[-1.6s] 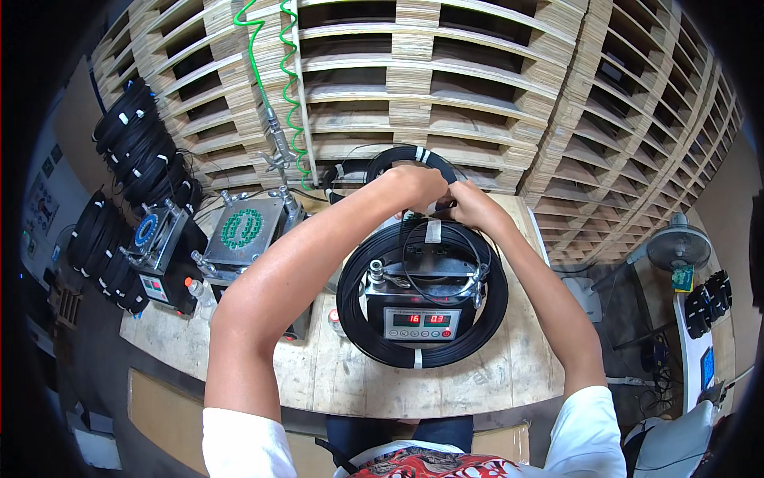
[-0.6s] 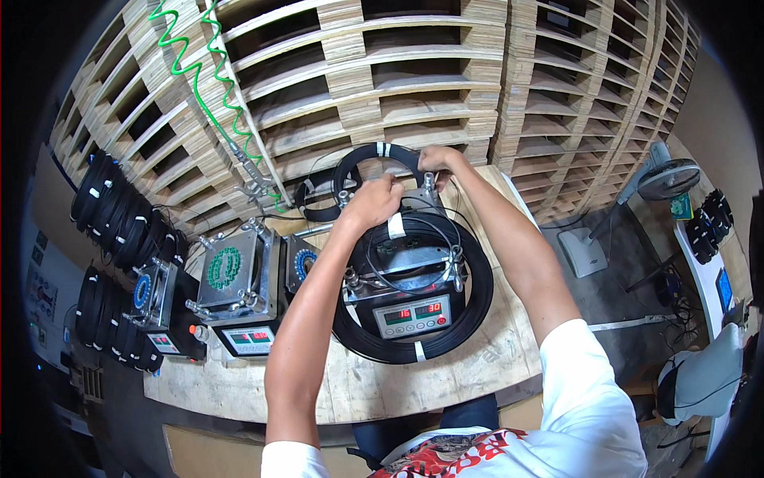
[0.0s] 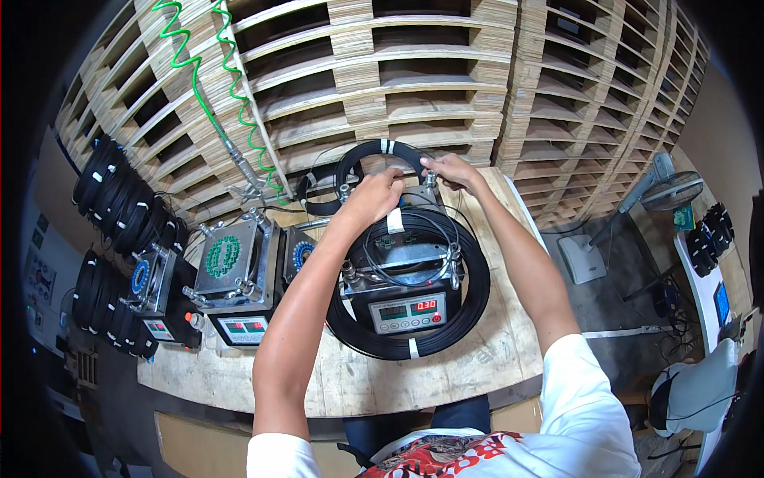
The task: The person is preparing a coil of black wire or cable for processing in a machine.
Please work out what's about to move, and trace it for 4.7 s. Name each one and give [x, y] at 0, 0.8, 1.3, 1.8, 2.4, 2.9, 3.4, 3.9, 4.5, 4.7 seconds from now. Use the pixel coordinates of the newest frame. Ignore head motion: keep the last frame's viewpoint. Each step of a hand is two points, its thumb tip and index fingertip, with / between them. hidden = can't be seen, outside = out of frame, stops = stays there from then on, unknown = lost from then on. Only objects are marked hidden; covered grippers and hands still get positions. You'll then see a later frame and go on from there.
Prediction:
metal clamp with lever: [430, 179] [430, 174] [422, 181] [418, 183] [429, 181] [412, 184] [431, 183] stops
left hand: [397, 181]/[397, 175] [353, 148]/[349, 152] [357, 176]/[351, 181] [328, 177]/[334, 184] [333, 173]/[340, 177] [333, 181]/[333, 184] [371, 282]/[361, 270] [336, 277]/[333, 276] [337, 277]/[329, 273] [332, 274]/[312, 261]
right hand: [422, 168]/[425, 172] [438, 162]/[435, 154] [427, 187]/[429, 171] [434, 188]/[431, 178] [442, 191]/[438, 181] [439, 189]/[434, 181] [449, 183]/[444, 177] [447, 188]/[444, 179] [461, 193]/[457, 184] [462, 242]/[470, 225]

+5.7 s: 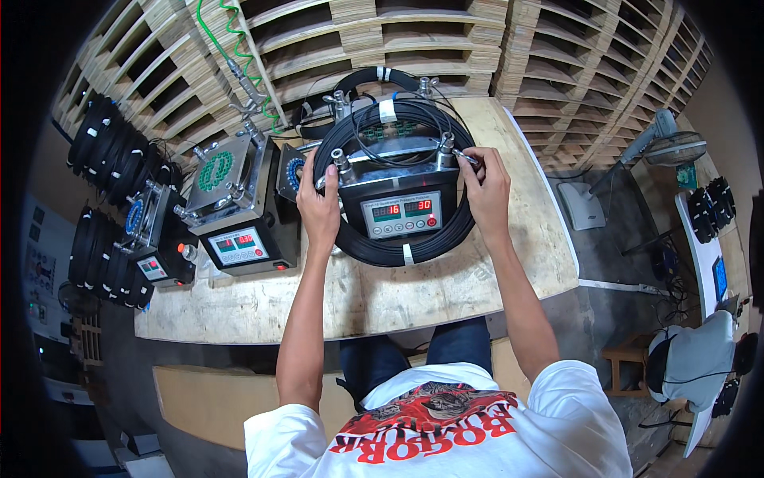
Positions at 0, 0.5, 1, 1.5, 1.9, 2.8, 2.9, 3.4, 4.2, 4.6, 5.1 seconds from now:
left hand: [332, 166]/[320, 152] [334, 165]/[318, 150] [333, 166]/[318, 153] [335, 166]/[318, 149] [336, 173]/[318, 156] [330, 175]/[318, 184] [304, 133]/[307, 150] [332, 92]/[334, 106] [344, 88]/[327, 96] [327, 84]/[332, 94] [323, 82]/[326, 93]
right hand: [466, 161]/[470, 155] [468, 150]/[475, 148] [427, 217]/[435, 175] [429, 222]/[418, 178] [488, 163]/[496, 149] [473, 147]/[476, 150] [468, 109]/[469, 113] [427, 82]/[430, 90] [413, 70]/[418, 75] [436, 68]/[430, 78] [439, 67]/[427, 72]

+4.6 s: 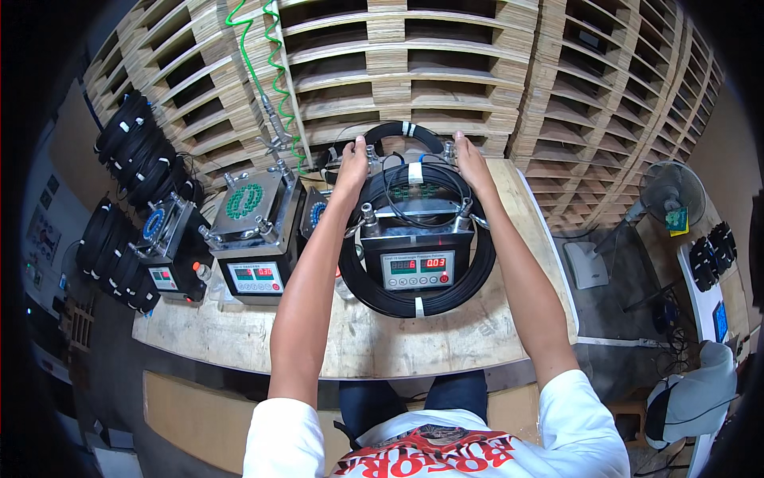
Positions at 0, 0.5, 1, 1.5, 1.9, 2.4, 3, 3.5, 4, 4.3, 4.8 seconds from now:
left hand: [361, 136]/[363, 146] [359, 135]/[359, 144] [360, 137]/[371, 152] [384, 143]/[381, 148] [362, 140]/[366, 153] [368, 143]/[368, 155] [382, 146]/[374, 147] [375, 145]/[364, 142] [376, 149]/[365, 147] [374, 145]/[363, 143] [369, 146]/[361, 149]

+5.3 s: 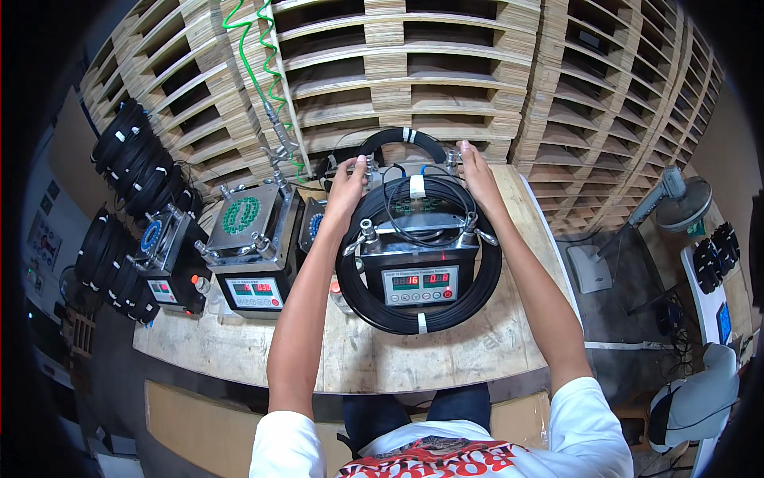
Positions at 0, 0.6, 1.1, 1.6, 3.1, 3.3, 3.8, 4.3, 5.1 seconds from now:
left hand: [365, 157]/[358, 161] [366, 157]/[355, 157] [366, 156]/[355, 156] [366, 159]/[360, 162] [374, 159]/[368, 160] [375, 159]/[367, 159] [375, 159]/[366, 160] [373, 158]/[368, 161] [370, 154]/[372, 168]
right hand: [463, 145]/[460, 145] [466, 144]/[463, 145] [462, 146]/[459, 141] [456, 150]/[454, 145] [461, 145]/[447, 148] [462, 144]/[448, 149] [457, 148]/[445, 152] stops

